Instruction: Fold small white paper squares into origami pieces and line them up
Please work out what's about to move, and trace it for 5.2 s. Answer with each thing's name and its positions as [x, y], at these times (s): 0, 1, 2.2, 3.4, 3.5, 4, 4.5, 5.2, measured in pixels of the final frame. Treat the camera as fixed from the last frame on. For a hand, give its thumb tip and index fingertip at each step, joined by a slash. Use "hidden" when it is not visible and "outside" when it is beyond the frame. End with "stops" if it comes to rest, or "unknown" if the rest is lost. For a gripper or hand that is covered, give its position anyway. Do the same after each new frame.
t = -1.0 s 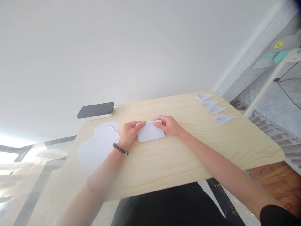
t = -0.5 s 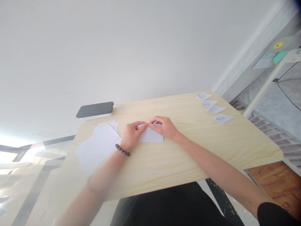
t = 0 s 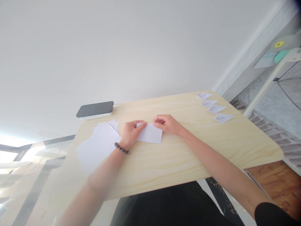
folded white paper: [150, 133] [145, 128] [154, 137] [161, 136] [158, 138] [153, 137] stops
left hand: [147, 123]/[146, 125] [142, 121]/[142, 121] [151, 128]/[150, 129] [146, 125]/[148, 127] [149, 127]/[150, 129] stops
right hand: [156, 125]/[156, 127] [163, 118]/[161, 119] [154, 128]/[154, 130] [161, 126]/[160, 128] [157, 127]/[157, 129] [157, 128]/[158, 129] [163, 127]/[163, 129] [159, 126]/[160, 128]

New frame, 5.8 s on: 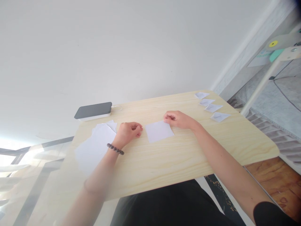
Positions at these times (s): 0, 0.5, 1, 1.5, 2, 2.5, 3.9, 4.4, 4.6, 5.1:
folded white paper: [159, 131] [148, 136] [148, 129] [147, 131] [147, 131] [147, 131] [146, 134] [148, 136] [148, 137] [149, 140]
left hand: [141, 128]/[143, 131] [146, 127]/[147, 130] [144, 127]/[146, 123] [143, 128]/[145, 123] [143, 129]/[147, 123] [144, 128]/[147, 124] [146, 129]/[143, 125] [147, 127]/[148, 129] [147, 128]/[148, 133] [148, 130]/[149, 133]
right hand: [166, 122]/[167, 123] [159, 126]/[159, 128] [154, 125]/[155, 123] [154, 128]/[148, 127] [155, 128]/[149, 127] [154, 128]/[150, 129] [151, 127]/[150, 126] [152, 127]/[151, 129] [152, 128]/[152, 130] [152, 130]/[153, 132]

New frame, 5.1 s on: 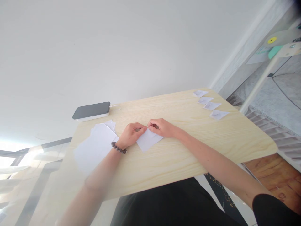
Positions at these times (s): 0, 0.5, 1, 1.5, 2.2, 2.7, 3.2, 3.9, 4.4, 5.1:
folded white paper: [148, 139] [147, 136] [146, 136] [149, 139] [149, 139] [148, 135] [151, 133] [148, 123] stops
left hand: [146, 129]/[148, 132] [143, 126]/[144, 132] [144, 126]/[145, 131] [145, 130]/[144, 135] [146, 129]/[145, 133] [144, 128]/[143, 133] [141, 128]/[147, 129] [143, 131]/[146, 122] [144, 128]/[145, 127] [146, 131]/[146, 129]
right hand: [151, 129]/[151, 131] [159, 127]/[160, 129] [153, 127]/[156, 131] [154, 130]/[156, 134] [159, 129]/[162, 132] [161, 122]/[162, 127] [156, 122]/[157, 124] [150, 133]/[148, 127] [153, 123]/[153, 125] [154, 120]/[156, 121]

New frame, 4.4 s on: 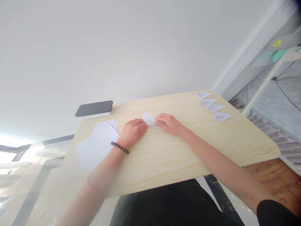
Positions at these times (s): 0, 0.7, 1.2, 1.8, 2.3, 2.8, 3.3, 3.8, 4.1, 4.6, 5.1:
left hand: [146, 128]/[147, 127] [148, 131]/[148, 129] [148, 132]/[153, 128] [149, 132]/[153, 127] [149, 132]/[153, 128] [147, 132]/[155, 129] [146, 132]/[153, 129] [147, 133]/[153, 130] [145, 133]/[153, 130] [148, 133]/[153, 131] [148, 133]/[151, 134]
right hand: [156, 123]/[155, 125] [156, 120]/[158, 122] [157, 120]/[159, 121] [157, 119]/[159, 120] [156, 119]/[159, 119] [157, 119]/[159, 119] [157, 120]/[159, 121] [162, 124]/[161, 118] [159, 126]/[159, 120] [156, 127]/[158, 121] [156, 127]/[158, 120]

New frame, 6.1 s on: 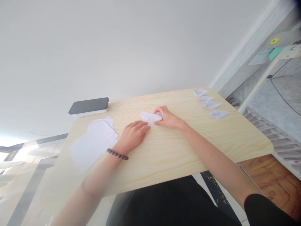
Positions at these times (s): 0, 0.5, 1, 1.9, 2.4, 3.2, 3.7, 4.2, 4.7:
left hand: [145, 131]/[150, 130] [146, 132]/[150, 130] [146, 132]/[150, 130] [146, 132]/[151, 131] [147, 133]/[151, 132] [147, 132]/[151, 131] [145, 126]/[143, 116] [145, 126]/[144, 117] [145, 126]/[146, 118]
right hand: [157, 123]/[155, 114] [164, 118]/[159, 114] [159, 121]/[158, 113] [154, 125]/[157, 112] [153, 126]/[156, 113] [158, 119]/[156, 113] [153, 123]/[152, 115] stops

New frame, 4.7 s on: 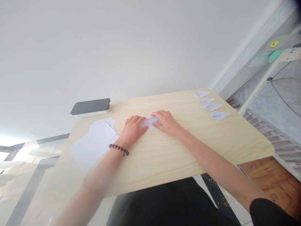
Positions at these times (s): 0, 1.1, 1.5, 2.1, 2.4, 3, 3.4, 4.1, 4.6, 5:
left hand: [147, 127]/[147, 119] [147, 128]/[149, 124] [147, 128]/[150, 123] [146, 128]/[149, 123] [144, 126]/[146, 123] [144, 127]/[144, 123] [144, 125]/[142, 114] [147, 126]/[141, 114] [145, 124]/[142, 115] [143, 126]/[144, 118]
right hand: [154, 123]/[151, 117] [156, 121]/[154, 122] [156, 124]/[151, 124] [162, 120]/[162, 123] [153, 126]/[154, 122] [152, 126]/[153, 123] [152, 123]/[151, 117] [151, 125]/[150, 122] [154, 123]/[153, 122] [157, 121]/[158, 119]

